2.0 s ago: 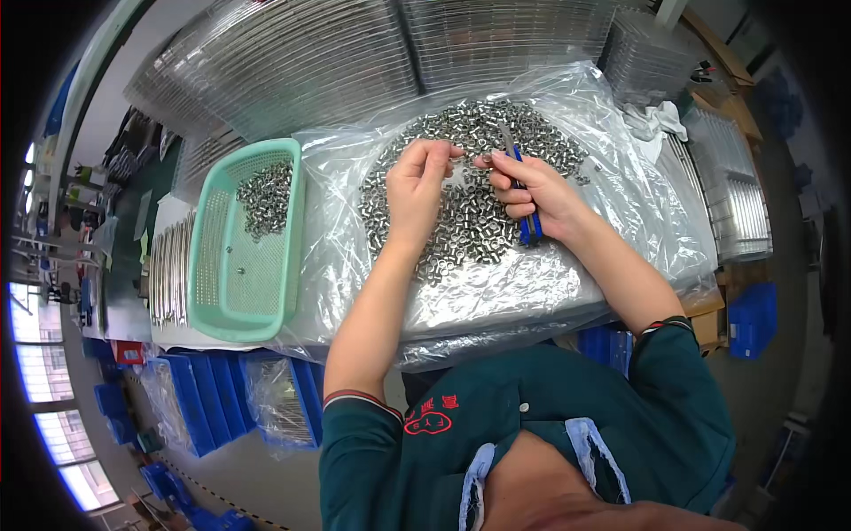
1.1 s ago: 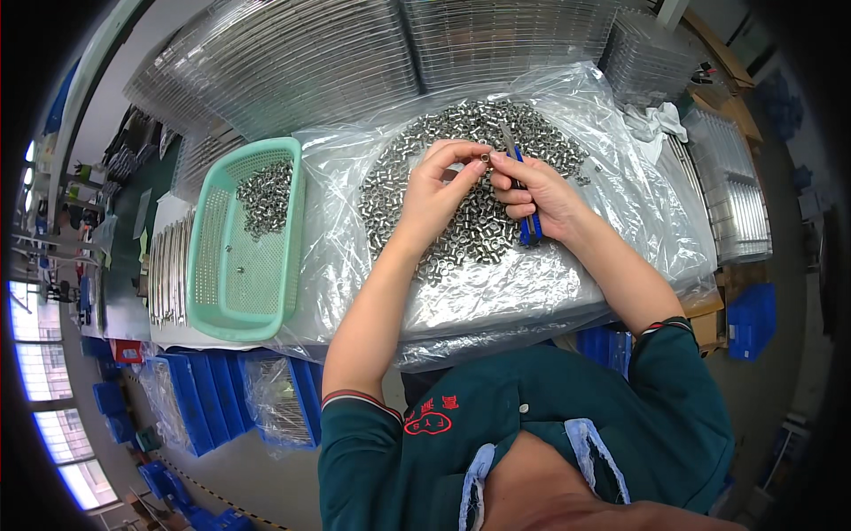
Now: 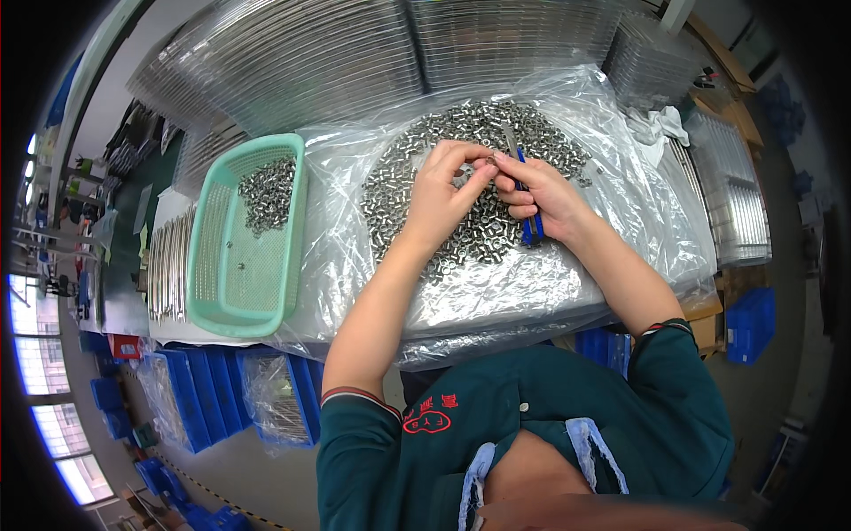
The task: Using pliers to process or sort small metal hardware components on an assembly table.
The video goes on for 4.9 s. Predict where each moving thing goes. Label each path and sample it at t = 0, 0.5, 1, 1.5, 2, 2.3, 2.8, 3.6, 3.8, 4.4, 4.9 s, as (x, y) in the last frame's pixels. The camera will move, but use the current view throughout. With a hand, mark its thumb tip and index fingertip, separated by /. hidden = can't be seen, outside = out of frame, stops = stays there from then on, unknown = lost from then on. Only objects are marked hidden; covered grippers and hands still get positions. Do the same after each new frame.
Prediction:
small metal elbow fitting: hidden hidden hidden (433, 155) (462, 145) (488, 160) (493, 160) (489, 157) (491, 157) (491, 158) hidden
left hand: (488, 163)/(485, 153) (346, 119)/(356, 111) (431, 162)/(427, 150) (430, 162)/(429, 152) (457, 154)/(457, 140) (482, 167)/(484, 152) (473, 156)/(467, 136) (483, 165)/(480, 152) (483, 165)/(482, 152) (484, 166)/(484, 150) (345, 125)/(357, 113)
right hand: (503, 153)/(483, 164) (502, 155)/(479, 161) (500, 157)/(480, 162) (502, 155)/(483, 159) (500, 157)/(481, 162) (495, 158)/(501, 171) (502, 150)/(481, 163) (499, 157)/(503, 170) (500, 157)/(504, 170) (500, 158)/(495, 161) (504, 152)/(482, 156)

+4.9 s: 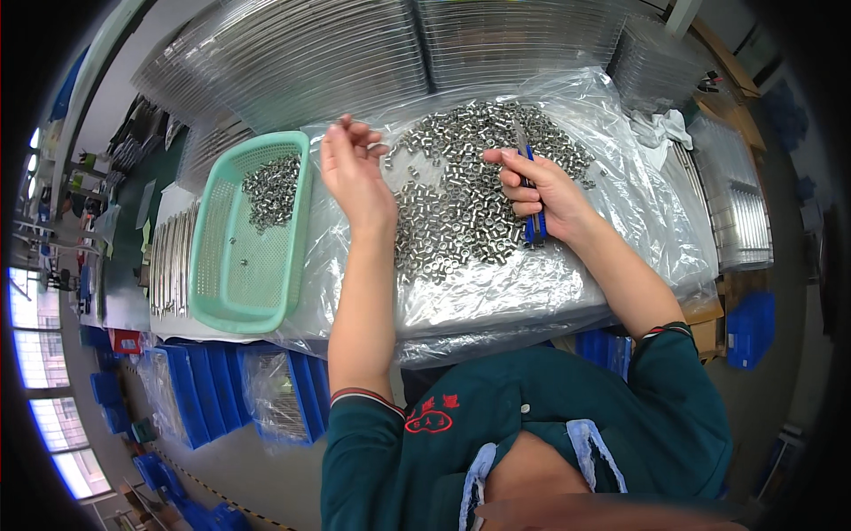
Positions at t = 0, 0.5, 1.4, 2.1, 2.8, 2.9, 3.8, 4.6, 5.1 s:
left hand: (350, 123)/(361, 112) (399, 156)/(399, 147) (483, 168)/(481, 152) (492, 171)/(488, 154) (486, 170)/(485, 152) (488, 171)/(486, 156) (492, 171)/(487, 156) (405, 126)/(415, 126) (435, 163)/(432, 155)

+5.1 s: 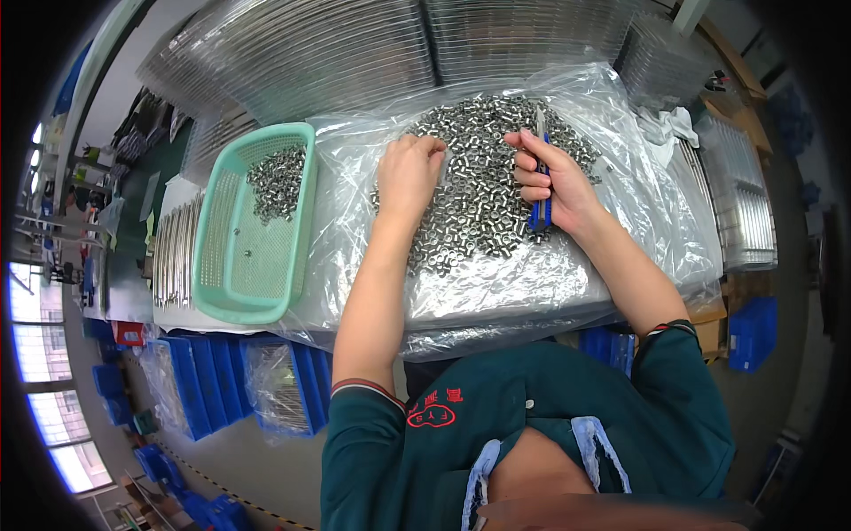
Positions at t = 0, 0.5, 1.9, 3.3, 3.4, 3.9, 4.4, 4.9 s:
blue utility knife: (543, 171) (531, 181) (532, 180) (530, 166) (530, 166) (533, 163) (541, 147) (537, 177)
small metal elbow fitting: hidden (484, 143) (501, 152) (478, 137) stops
left hand: (442, 155)/(438, 148) (479, 148)/(483, 139) (496, 160)/(493, 146) (475, 144)/(473, 132) (475, 144)/(473, 133) (477, 146)/(472, 137) (459, 138)/(471, 131) (469, 141)/(472, 123)
right hand: (527, 132)/(507, 141) (508, 153)/(491, 157) (511, 151)/(510, 161) (507, 162)/(503, 145) (507, 162)/(503, 145) (511, 159)/(508, 141) (531, 138)/(514, 124) (519, 142)/(503, 155)

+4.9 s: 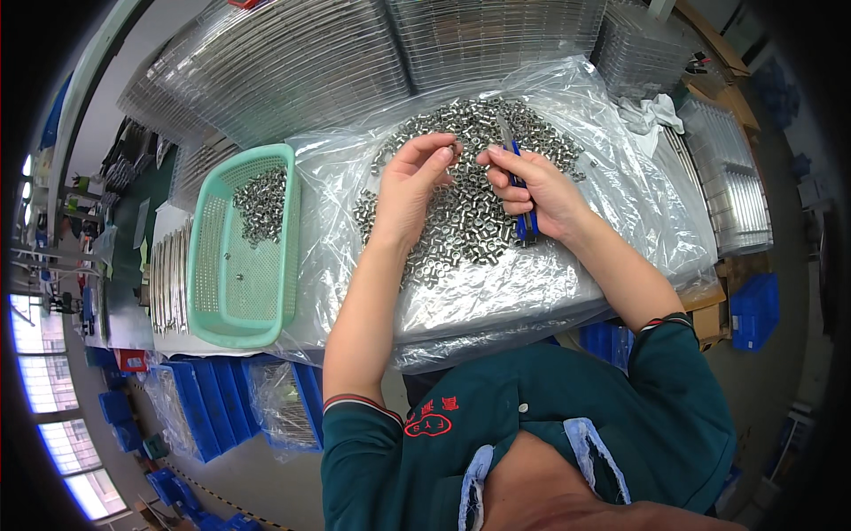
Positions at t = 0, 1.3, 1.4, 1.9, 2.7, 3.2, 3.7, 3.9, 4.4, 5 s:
small metal elbow fitting: (455, 145) (480, 157) (482, 159) hidden hidden hidden hidden hidden hidden hidden
small metal elbow fitting: hidden hidden hidden hidden (449, 145) (476, 161) stops
left hand: (446, 150)/(448, 131) (476, 165)/(480, 149) (480, 168)/(481, 150) (305, 147)/(315, 131) (444, 156)/(443, 148) (474, 169)/(478, 153) (431, 150)/(436, 147) (458, 156)/(455, 147) (474, 168)/(470, 154) (471, 167)/(473, 153)

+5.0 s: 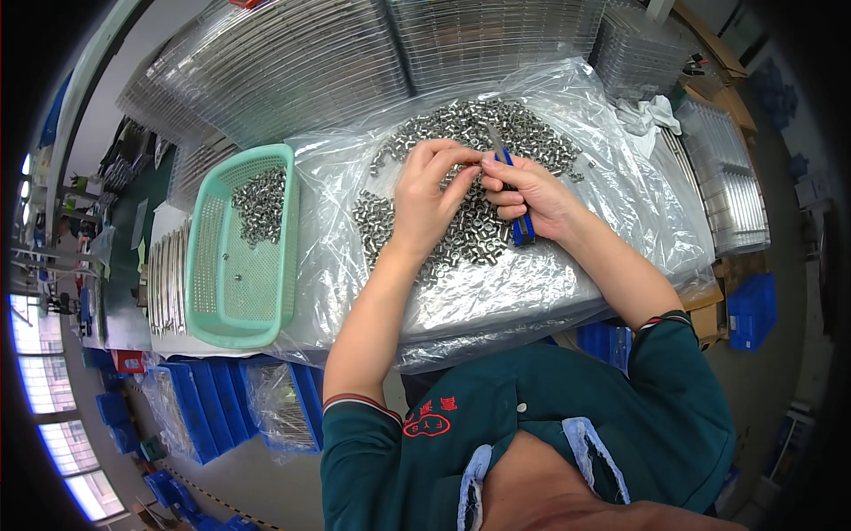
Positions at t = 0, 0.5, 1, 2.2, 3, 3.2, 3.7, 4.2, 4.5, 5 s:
blue utility knife: (512, 186) (512, 186) (510, 167) (518, 156) (514, 187) stops
small metal elbow fitting: (480, 162) (480, 161) (452, 146) (454, 149) (479, 159) (476, 161) (362, 219) (265, 280) stops
small metal elbow fitting: hidden hidden hidden hidden hidden hidden hidden (411, 146) (465, 159) (482, 161)
left hand: (471, 167)/(472, 153) (475, 170)/(473, 155) (452, 156)/(445, 141) (453, 159)/(447, 145) (474, 169)/(471, 152) (472, 170)/(470, 155) (315, 138)/(323, 133) (412, 158)/(401, 153) (463, 164)/(465, 153) (449, 162)/(450, 159)
right hand: (487, 159)/(482, 167) (488, 158)/(481, 167) (491, 161)/(479, 148) (498, 152)/(492, 134) (489, 156)/(483, 170) (486, 161)/(478, 172) (490, 155)/(470, 159) (489, 156)/(472, 163) stops

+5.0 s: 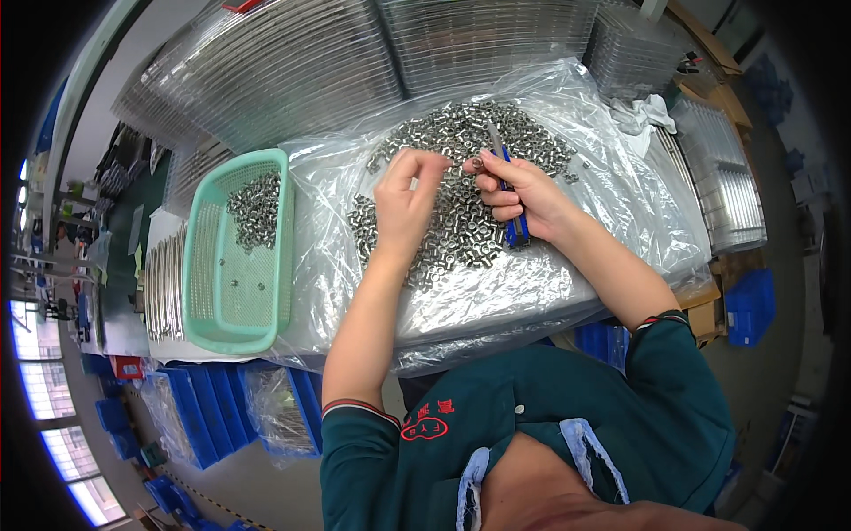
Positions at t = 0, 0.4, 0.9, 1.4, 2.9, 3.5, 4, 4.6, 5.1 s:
blue utility knife: (507, 186) (507, 186) (506, 187) (506, 187) (502, 169) (503, 167) (505, 155) (509, 179) (507, 183)
small metal elbow fitting: (476, 163) (476, 165) (471, 165) (473, 166) (443, 147) (444, 151) (441, 151) (442, 151) (470, 168)
left hand: (443, 165)/(445, 162) (465, 173)/(461, 154) (467, 172)/(462, 160) (468, 173)/(465, 157) (438, 151)/(441, 139) (441, 155)/(443, 143) (432, 152)/(443, 143) (436, 156)/(440, 143) (473, 178)/(459, 133)
right hand: (485, 153)/(471, 169) (485, 154)/(479, 171) (481, 163)/(481, 173) (482, 160)/(476, 168) (483, 168)/(481, 153) (486, 167)/(484, 149) (492, 156)/(479, 142) (481, 164)/(471, 167) (481, 159)/(477, 177)

